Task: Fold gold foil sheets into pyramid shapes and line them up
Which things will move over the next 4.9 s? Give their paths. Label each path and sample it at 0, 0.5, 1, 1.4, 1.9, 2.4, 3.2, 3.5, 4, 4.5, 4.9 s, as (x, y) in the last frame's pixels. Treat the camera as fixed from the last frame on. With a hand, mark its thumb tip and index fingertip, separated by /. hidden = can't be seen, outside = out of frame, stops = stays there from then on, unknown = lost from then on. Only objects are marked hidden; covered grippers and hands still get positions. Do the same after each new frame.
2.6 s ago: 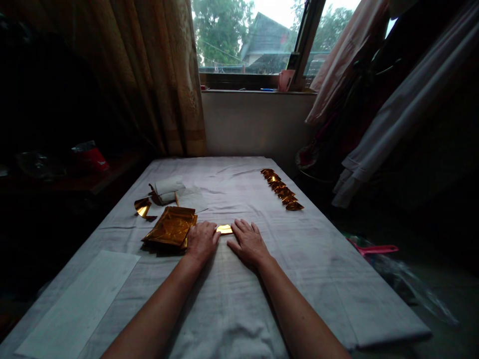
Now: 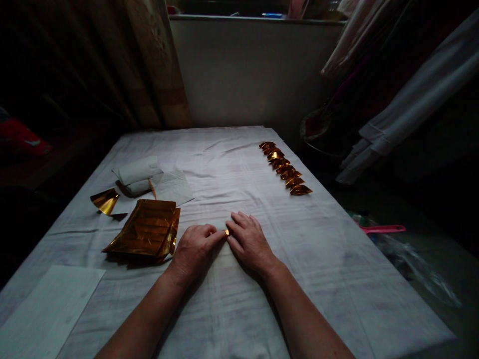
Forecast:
folded gold foil sheet: (225, 232) (218, 234) (216, 234) stops
left hand: (218, 239)/(226, 233) (215, 241)/(217, 238) (206, 247)/(219, 235) (211, 245)/(217, 237) (212, 250)/(211, 247) stops
right hand: (231, 237)/(225, 225) (234, 236)/(221, 228) (224, 244)/(220, 244) (222, 247)/(217, 249) (221, 250)/(216, 249) (219, 242)/(218, 243) (220, 241)/(218, 236) (225, 234)/(219, 235) (217, 239)/(219, 235) (227, 225)/(222, 212) (218, 224)/(220, 220)

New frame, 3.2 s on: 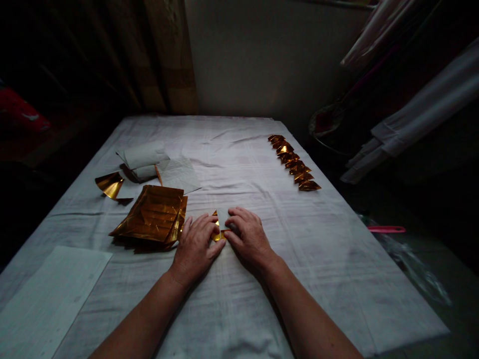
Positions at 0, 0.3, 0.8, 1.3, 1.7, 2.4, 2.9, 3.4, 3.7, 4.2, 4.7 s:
left hand: (221, 239)/(219, 233) (220, 240)/(219, 235) (221, 239)/(219, 233) (219, 239)/(218, 235) (220, 240)/(219, 235) (218, 224)/(225, 211) (221, 229)/(224, 232) (223, 230)/(228, 228) (219, 227)/(223, 228) (225, 235)/(225, 234) (230, 233)/(225, 233)
right hand: (227, 231)/(226, 226) (232, 224)/(226, 225) (224, 228)/(227, 225) (235, 215)/(230, 203) (225, 214)/(227, 211) (240, 222)/(235, 217) (240, 225)/(237, 219) (243, 222)/(236, 222) (236, 233)/(233, 236) (239, 230)/(234, 229) (235, 230)/(235, 228)

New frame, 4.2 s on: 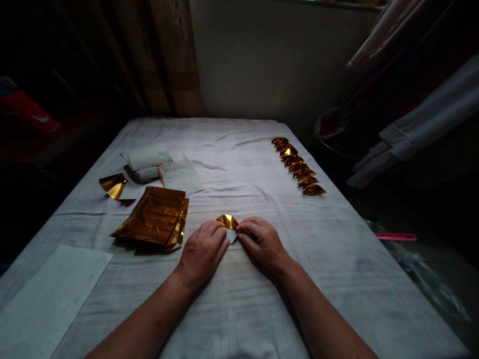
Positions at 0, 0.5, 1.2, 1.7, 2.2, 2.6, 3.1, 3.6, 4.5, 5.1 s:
folded gold foil sheet: (229, 226) (229, 224) (230, 226) (229, 225) (227, 226) (225, 227) (223, 223) (221, 224) (220, 222) (220, 219)
left hand: (226, 239)/(226, 238) (231, 237)/(226, 237) (229, 238)/(226, 237) (228, 240)/(226, 240) (221, 240)/(224, 232) (209, 233)/(215, 228) (216, 236)/(217, 236) (211, 234)/(221, 230) (213, 231)/(216, 229) (212, 223)/(212, 224)
right hand: (240, 233)/(236, 233) (237, 234)/(236, 232) (240, 230)/(236, 231) (241, 229)/(235, 231) (237, 235)/(234, 233) (242, 233)/(240, 230) (235, 234)/(228, 232) (229, 240)/(227, 231) (224, 233)/(227, 231) (233, 223)/(229, 224)

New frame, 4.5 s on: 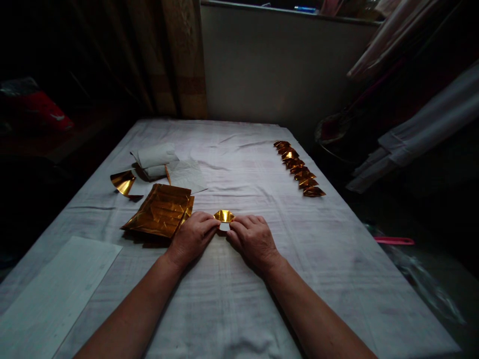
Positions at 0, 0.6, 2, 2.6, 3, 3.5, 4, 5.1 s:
left hand: (217, 227)/(220, 226) (216, 219)/(216, 221) (215, 219)/(221, 214) (221, 226)/(226, 214) (224, 235)/(226, 216) (222, 235)/(223, 216) (217, 234)/(221, 215) (217, 220)/(217, 218)
right hand: (228, 230)/(230, 228) (236, 221)/(232, 221) (220, 235)/(218, 214) (228, 237)/(230, 214) (228, 237)/(229, 214) (229, 235)/(231, 214) (219, 232)/(219, 211) (232, 223)/(227, 213)

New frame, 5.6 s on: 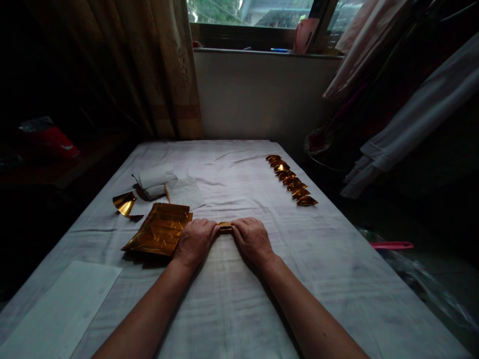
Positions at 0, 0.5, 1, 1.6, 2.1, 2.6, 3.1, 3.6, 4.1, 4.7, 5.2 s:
folded gold foil sheet: (225, 227) (228, 210) (229, 213) (230, 214) (226, 214) (225, 215) (228, 215) (228, 213) (231, 212) (266, 205) (312, 210)
left hand: (218, 228)/(214, 231) (219, 208)/(220, 210) (218, 209)/(218, 214) (219, 211)/(220, 215) (215, 210)/(217, 214) (214, 209)/(217, 215) (217, 211)/(217, 220) (218, 209)/(219, 219) (222, 212)/(222, 218) stops
right hand: (233, 227)/(229, 227) (236, 208)/(231, 208) (238, 208)/(234, 207) (240, 208)/(236, 212) (236, 210)/(232, 215) (234, 212)/(230, 215) (236, 211)/(232, 215) (236, 209)/(232, 214) (243, 208)/(240, 211) (273, 202)/(271, 202) (326, 215)/(325, 212)

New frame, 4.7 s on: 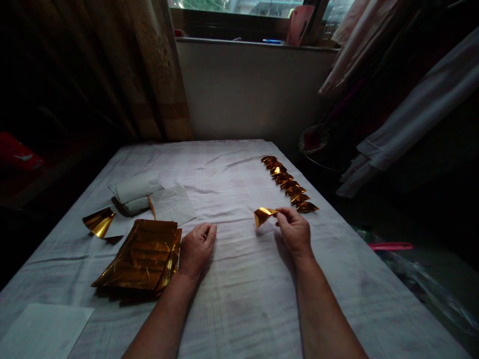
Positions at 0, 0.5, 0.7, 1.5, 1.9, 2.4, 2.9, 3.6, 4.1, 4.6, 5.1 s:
folded gold foil sheet: (264, 215) (312, 217) stops
left hand: (214, 226)/(213, 237) (213, 227)/(214, 236) (214, 227)/(214, 236) (214, 228)/(214, 234) (214, 228)/(214, 235) (214, 228)/(214, 235) (213, 228)/(214, 235) (214, 228)/(214, 237) (213, 227)/(214, 237) (218, 232)/(217, 236) (207, 249)/(211, 245)
right hand: (271, 213)/(269, 211) (329, 223)/(326, 218) (328, 222)/(326, 218) (324, 220)/(324, 214) (318, 217)/(314, 211) (282, 221)/(277, 218) (282, 220)/(277, 219) (281, 221)/(277, 221) (281, 220)/(277, 219) (280, 221)/(275, 220) (262, 232)/(258, 230)

